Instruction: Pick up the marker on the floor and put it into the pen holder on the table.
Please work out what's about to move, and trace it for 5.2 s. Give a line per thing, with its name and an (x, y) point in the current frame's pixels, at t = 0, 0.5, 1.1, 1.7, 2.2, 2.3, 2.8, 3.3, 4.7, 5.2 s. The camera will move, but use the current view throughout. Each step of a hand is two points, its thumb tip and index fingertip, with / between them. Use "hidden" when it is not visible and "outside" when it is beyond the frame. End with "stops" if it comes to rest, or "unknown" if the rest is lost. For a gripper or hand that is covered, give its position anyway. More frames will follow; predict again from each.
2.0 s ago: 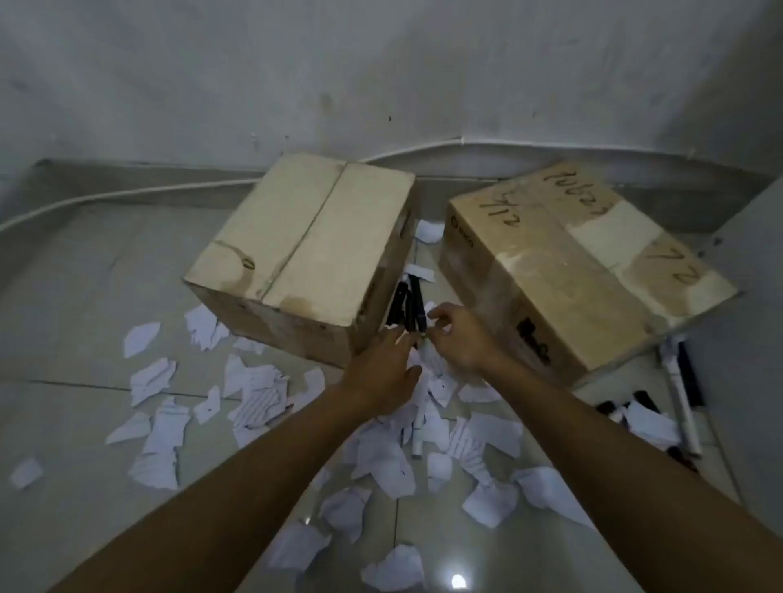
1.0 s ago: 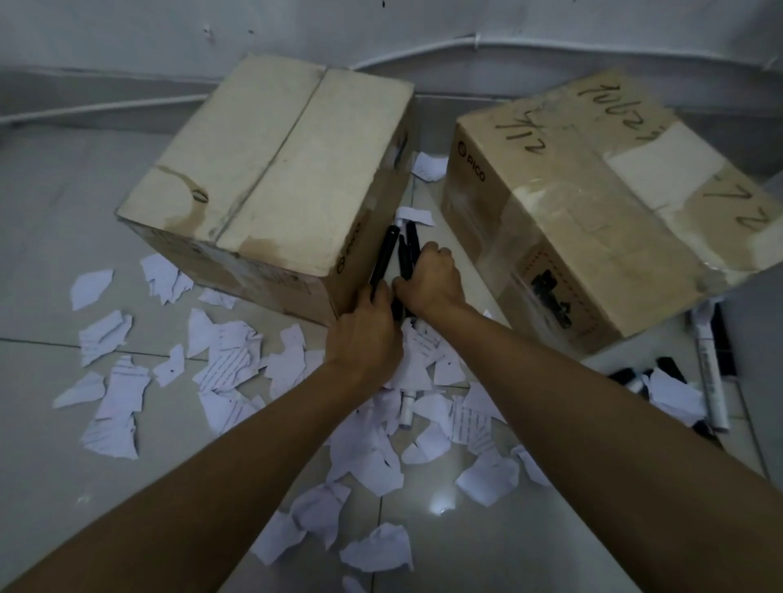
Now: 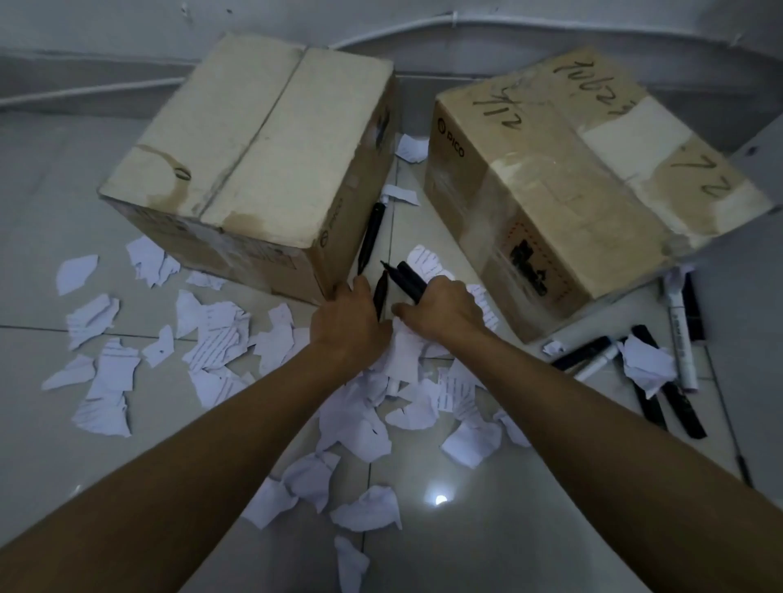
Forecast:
black markers, one red-tipped: (379, 291) (386, 215) (389, 227) (382, 224) hidden hidden hidden hidden hidden hidden
black markers with a grey-capped white marker: (407, 281) (427, 215) (415, 236) (436, 231) outside hidden hidden hidden hidden hidden
left hand: (387, 317)/(362, 293) (385, 255)/(372, 245) (390, 258)/(373, 265) (394, 233)/(398, 260) outside unknown
right hand: (396, 306)/(422, 301) (414, 231)/(430, 229) (404, 258)/(421, 257) (410, 239)/(413, 245) outside unknown

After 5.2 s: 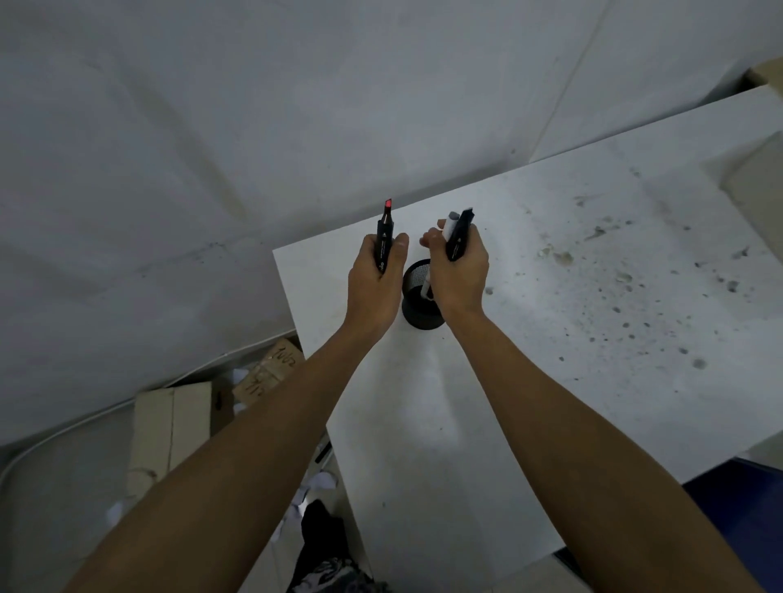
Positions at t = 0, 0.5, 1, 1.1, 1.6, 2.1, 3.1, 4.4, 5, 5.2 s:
brown cardboard box with handwriting: (269, 373) (269, 373) (269, 373) (269, 373) (269, 373) (269, 373) (288, 399) (260, 402) stops
black markers, one red-tipped: (384, 240) (398, 236) (411, 254) (413, 257) (426, 275) stops
black markers with a grey-capped white marker: (455, 240) (448, 276) stops
white and black markers, one blue-ended: (326, 453) (326, 453) (326, 453) (326, 453) (326, 453) (326, 453) hidden (337, 440) (336, 429) (336, 429)
left hand: (400, 236)/(395, 260) (414, 230)/(416, 234) (433, 239)/(424, 236) (424, 241)/(421, 239) (290, 334)/(295, 330) (194, 481)/(198, 480) (328, 445)/(333, 437) (338, 445)/(336, 430) (336, 436)/(334, 427) (340, 434)/(337, 429)
right hand: (436, 230)/(440, 225) (492, 224)/(484, 220) (478, 238)/(474, 237) (470, 241)/(464, 240) (321, 325)/(315, 326) (238, 469)/(234, 475) (340, 400)/(342, 394) (344, 406)/(346, 392) (356, 415)/(359, 410) (358, 419)/(359, 413)

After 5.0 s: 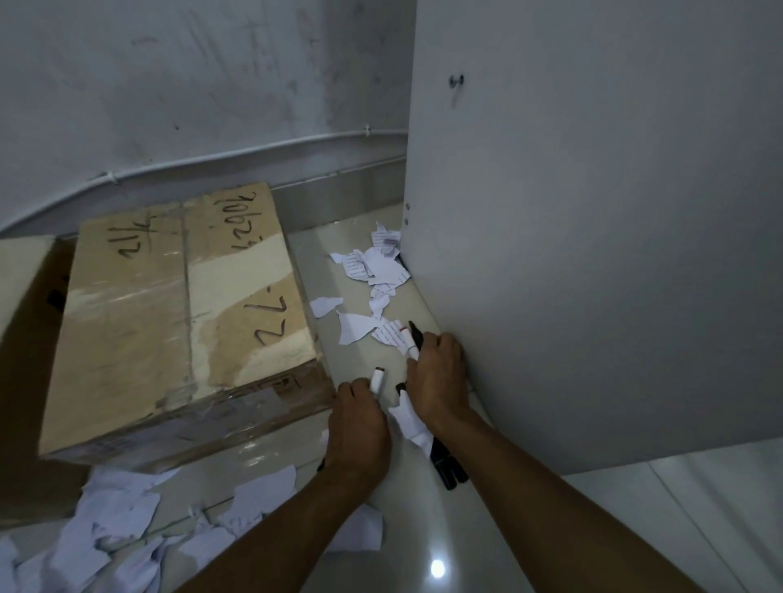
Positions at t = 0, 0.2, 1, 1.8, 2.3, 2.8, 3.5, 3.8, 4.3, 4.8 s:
white and black markers, one blue-ended: (373, 385) (377, 376) (363, 411) (372, 415) (392, 408) (390, 382) (197, 93) hidden hidden hidden
black markers with a pink-capped white marker: (416, 342) (416, 346) (434, 410) (428, 421) (449, 407) (457, 384) (367, 147) hidden hidden hidden
left hand: (374, 402)/(367, 383) (387, 390)/(376, 379) (377, 407)/(366, 396) (391, 407)/(373, 421) (410, 399)/(390, 418) (403, 364)/(390, 376) (240, 23)/(238, 115) unknown
right hand: (421, 352)/(424, 343) (424, 362)/(426, 352) (429, 428)/(445, 405) (405, 433)/(434, 436) (438, 413)/(453, 426) (439, 379)/(437, 378) (305, 106)/(334, 148) unknown

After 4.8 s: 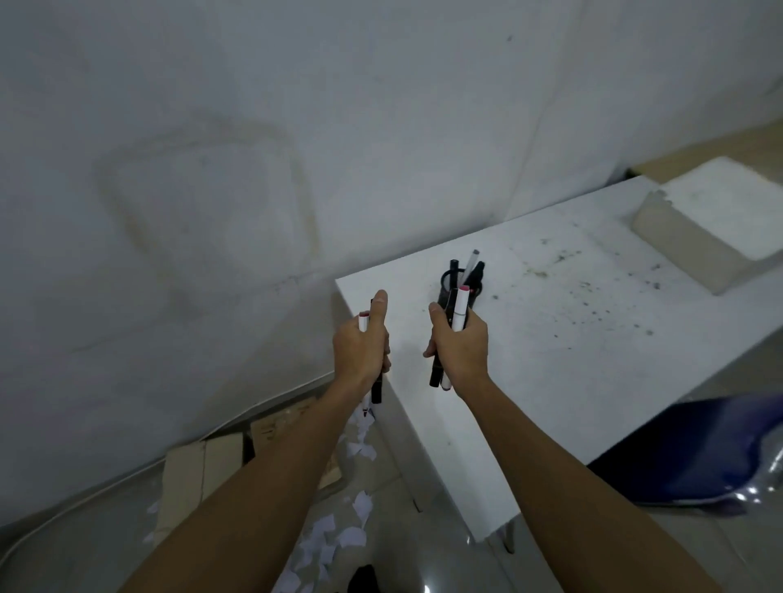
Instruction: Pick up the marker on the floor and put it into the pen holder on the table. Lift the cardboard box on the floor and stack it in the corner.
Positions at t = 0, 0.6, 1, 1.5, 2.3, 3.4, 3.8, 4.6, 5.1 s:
white and black markers, one blue-ended: (371, 355) (444, 286) (439, 260) (435, 227) (458, 269) (454, 272) (454, 272) hidden hidden
black markers with a pink-capped white marker: (453, 324) (517, 260) (497, 232) (487, 247) hidden (469, 277) (469, 277) hidden hidden
left hand: (381, 292)/(386, 341) (454, 235)/(456, 272) (441, 219)/(448, 249) (440, 207)/(446, 234) (469, 256)/(465, 258) (439, 265)/(443, 262) (403, 314)/(410, 307) (235, 570)/(246, 549) outside/(134, 575)
right hand: (435, 305)/(438, 325) (503, 244)/(506, 260) (485, 217)/(486, 233) (481, 229)/(483, 232) (490, 234)/(484, 236) (479, 259)/(477, 256) (435, 304)/(429, 303) (281, 509)/(270, 518) (181, 536)/(165, 544)

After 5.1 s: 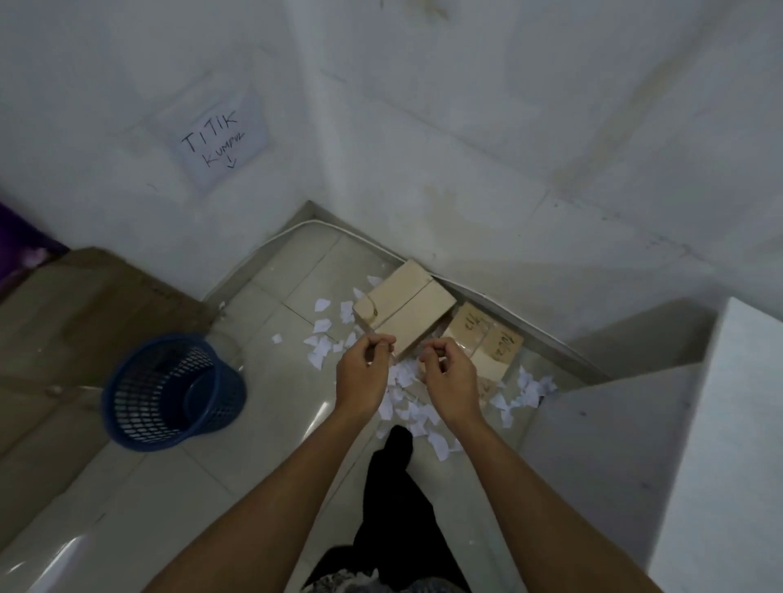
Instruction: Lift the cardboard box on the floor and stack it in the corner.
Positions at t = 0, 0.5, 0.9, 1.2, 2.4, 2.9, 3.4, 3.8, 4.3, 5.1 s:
plain pale cardboard box: (404, 306) (404, 306) (404, 306) (401, 307) (322, 269) (301, 253) (307, 258) (308, 259) (305, 261) (301, 252)
left hand: (383, 343)/(396, 341) (374, 290)/(378, 290) (375, 312)/(353, 311) (381, 323)/(360, 323) (291, 283)/(276, 287) (277, 263)/(262, 268) (284, 264)/(268, 269) (286, 264)/(268, 269) (285, 262)/(266, 269) (303, 250)/(307, 250)
right hand: (428, 350)/(420, 345) (407, 294)/(402, 292) (414, 294)/(420, 288) (417, 290)/(431, 284) (338, 248)/(350, 238) (315, 229)/(322, 219) (317, 234)/(323, 224) (313, 234)/(323, 222) (316, 232)/(323, 221) (317, 249)/(316, 250)

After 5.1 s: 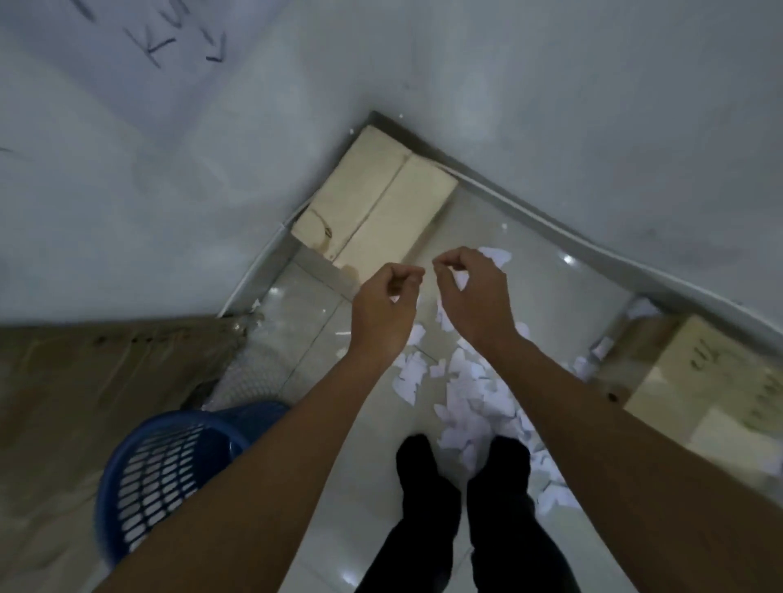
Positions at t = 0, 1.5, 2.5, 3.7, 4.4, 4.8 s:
brown cardboard box with handwriting: (697, 391) (743, 438) (762, 464) (446, 297) (358, 150) (366, 152)
left hand: (413, 276)/(421, 273) (664, 464)/(621, 418) (622, 434)/(600, 431) (370, 331)/(352, 327) (301, 220)/(279, 224) (356, 221)/(318, 238)
right hand: (442, 267)/(436, 266) (727, 392)/(748, 369) outside (497, 224)/(525, 200) (408, 97)/(417, 77) (413, 131)/(428, 91)

